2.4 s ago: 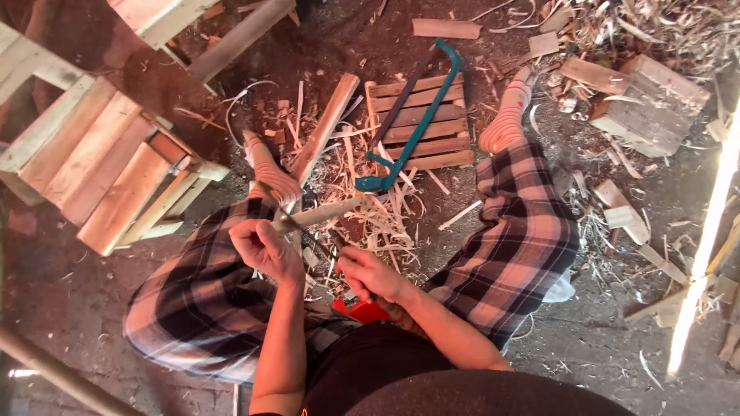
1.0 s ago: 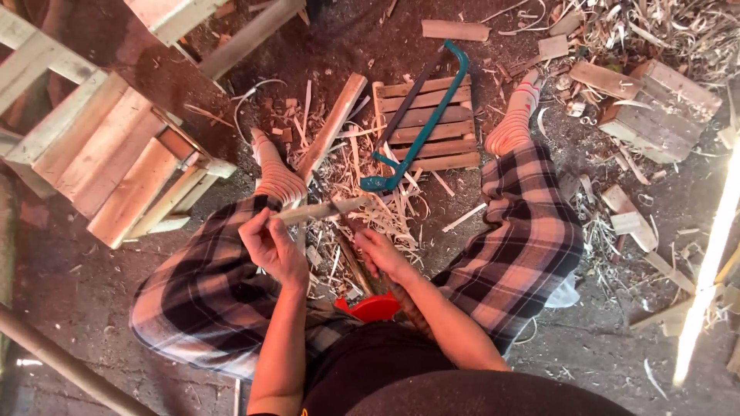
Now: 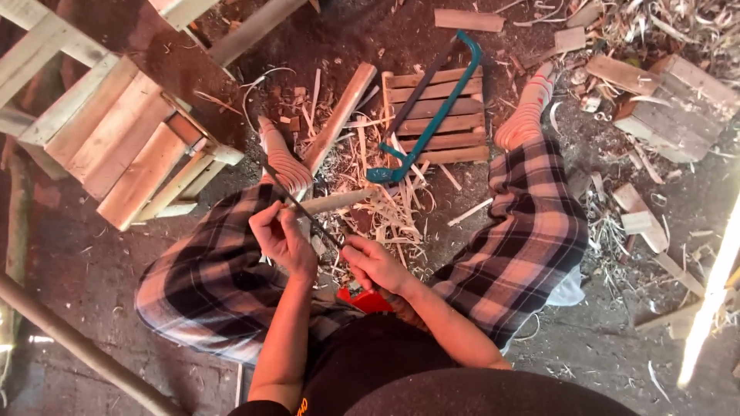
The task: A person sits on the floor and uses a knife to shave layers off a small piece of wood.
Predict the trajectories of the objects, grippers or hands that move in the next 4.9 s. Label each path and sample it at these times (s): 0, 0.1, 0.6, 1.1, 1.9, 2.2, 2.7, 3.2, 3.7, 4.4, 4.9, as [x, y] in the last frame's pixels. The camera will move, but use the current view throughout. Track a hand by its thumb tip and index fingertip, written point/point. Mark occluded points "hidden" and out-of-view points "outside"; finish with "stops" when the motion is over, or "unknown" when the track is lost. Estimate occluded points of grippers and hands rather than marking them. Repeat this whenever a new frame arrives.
long curved knife: [335, 243] [333, 242] [345, 240] [355, 236] [354, 241] [357, 240] [377, 235] [354, 235] [365, 234] [344, 240] [349, 235]
left hand: [289, 210]/[281, 204] [287, 211]/[279, 202] [295, 208]/[289, 201] [298, 210]/[289, 202] [298, 203]/[286, 202] [295, 203]/[284, 202] [294, 201]/[283, 199] [294, 203]/[288, 193] [299, 207]/[292, 197] [303, 204]/[296, 194] [308, 201]/[300, 190]
right hand: [349, 249]/[341, 258] [346, 249]/[340, 260] [356, 245]/[346, 253] [354, 242]/[347, 246] [356, 243]/[347, 246] [353, 245]/[350, 242] [376, 225]/[372, 238] [359, 229]/[357, 251] [361, 236]/[358, 247] [354, 250]/[348, 262] [359, 243]/[354, 259]

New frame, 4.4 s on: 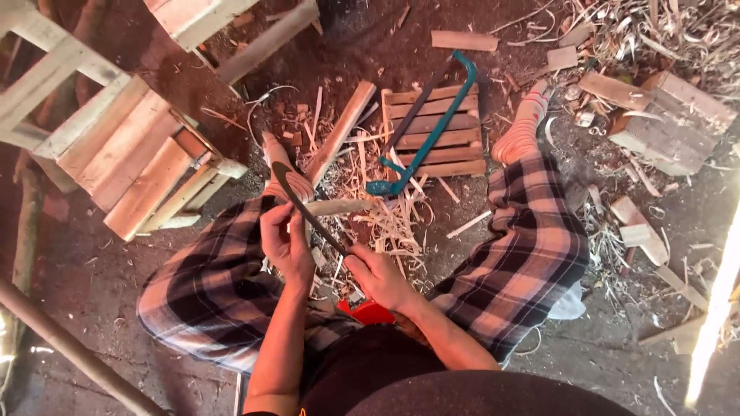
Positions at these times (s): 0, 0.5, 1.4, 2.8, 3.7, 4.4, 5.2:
pale wooden stick: [326, 208] [329, 207] [326, 210] [343, 223] [343, 223] [340, 223] [326, 220]
long curved knife: [340, 248] [344, 243] [372, 244] [356, 246] [357, 243] [365, 241] [378, 242]
left hand: [298, 214]/[291, 204] [303, 210]/[295, 200] [324, 207]/[316, 195] [358, 224]/[348, 208] [351, 227]/[345, 213] [351, 231]/[339, 213] [330, 222]/[319, 200]
right hand: [349, 258]/[344, 270] [355, 251]/[349, 267] [368, 235]/[365, 246] [362, 246]/[342, 223] [365, 248]/[346, 224] [365, 242]/[348, 222] [370, 227]/[364, 218]

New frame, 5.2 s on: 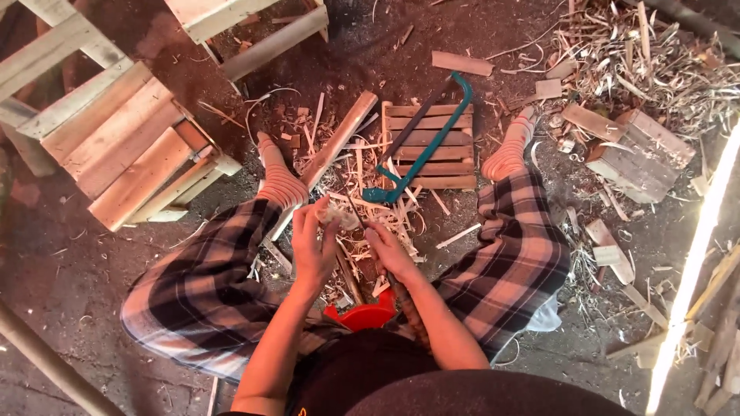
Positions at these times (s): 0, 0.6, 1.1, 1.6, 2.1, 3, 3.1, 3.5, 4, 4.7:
pale wooden stick: [334, 215] [343, 222] [345, 221] [347, 222] [349, 222] [356, 232] [354, 227] [356, 237] [348, 229] [346, 229]
left hand: [337, 217]/[330, 195] [351, 226]/[350, 211] [356, 226]/[344, 206] [355, 226]/[350, 213] [354, 227]/[353, 208] [354, 233]/[363, 213] [353, 234]/[362, 212] [351, 235]/[359, 210] [348, 232]/[351, 206] [353, 231]/[351, 211]
right hand: [369, 230]/[363, 222] [373, 246]/[356, 221] [373, 232]/[354, 211] [369, 231]/[359, 214] [381, 240]/[364, 217] [380, 249]/[363, 221] [380, 247]/[362, 222] [383, 255]/[361, 229] [377, 245]/[359, 223] [374, 242]/[361, 221]

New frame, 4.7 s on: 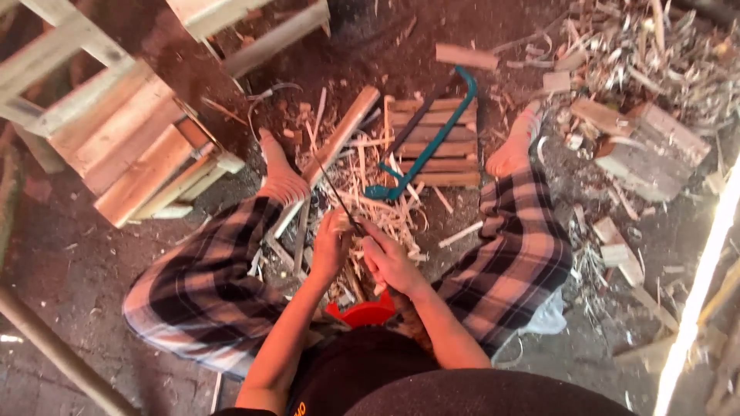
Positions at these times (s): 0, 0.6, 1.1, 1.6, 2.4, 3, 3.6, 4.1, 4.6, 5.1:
pale wooden stick: [343, 228] [350, 222] [384, 228] [383, 231] [352, 226] [300, 196] [302, 199] stops
long curved knife: [364, 239] [380, 240] [408, 247] [412, 253] [413, 232] [404, 244] [356, 247] [328, 235] [335, 239] [339, 244]
left hand: [350, 229]/[348, 209] [356, 227]/[352, 205] outside outside [244, 209]/[267, 201] [262, 191]/[283, 177] [276, 186]/[277, 198] [263, 188]/[265, 197] [266, 187]/[271, 196] [274, 197]/[277, 205]
right hand: [370, 240]/[357, 219] [368, 232]/[369, 212] [371, 225]/[392, 194] [374, 230]/[393, 200] [427, 221]/[410, 200] [400, 220]/[392, 227] [356, 235]/[347, 247] [333, 233]/[332, 247] [339, 234]/[335, 245] [344, 240]/[339, 254]

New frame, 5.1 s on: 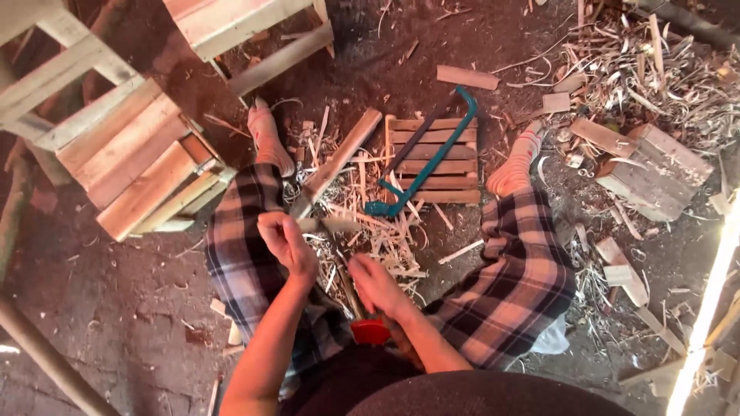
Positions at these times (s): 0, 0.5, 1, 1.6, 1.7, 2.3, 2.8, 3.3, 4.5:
pale wooden stick: [314, 225] [319, 224] [317, 225] [320, 221] [320, 221] [314, 221] [319, 222] [316, 222] [329, 223]
left hand: [287, 217]/[290, 224] [286, 221]/[289, 228] [285, 218]/[289, 226] [297, 213]/[300, 225] [292, 213]/[295, 226] [294, 216]/[293, 227] [295, 214]/[295, 223] [290, 214]/[288, 224] [306, 217]/[308, 223]

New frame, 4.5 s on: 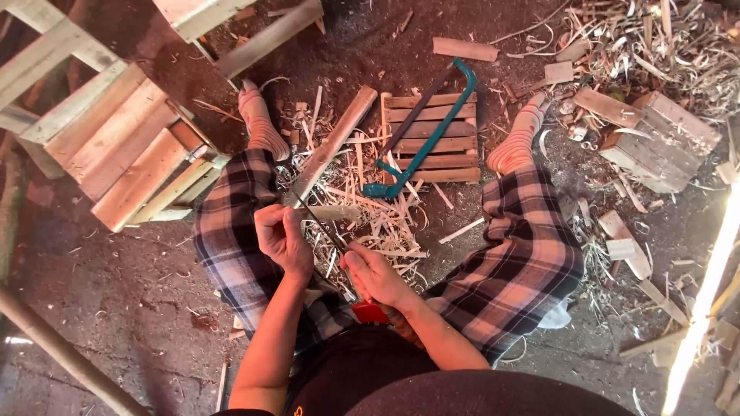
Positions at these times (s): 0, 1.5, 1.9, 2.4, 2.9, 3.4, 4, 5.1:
long curved knife: [342, 248] [343, 241] [350, 249] [344, 238] [339, 241] [340, 237] [341, 239] [357, 234]
left hand: [289, 209]/[292, 215] [294, 208]/[294, 215] [299, 204]/[302, 214] [294, 213]/[296, 215] [287, 212]/[287, 219] [284, 205]/[285, 211] [278, 202]/[277, 211] [282, 210]/[283, 217]
right hand: [352, 253]/[343, 269] [352, 240]/[347, 260] [355, 242]/[348, 260] [352, 239]/[346, 255] [351, 241]/[344, 258] [348, 236]/[343, 252] [351, 240]/[342, 257] [361, 229]/[354, 243]

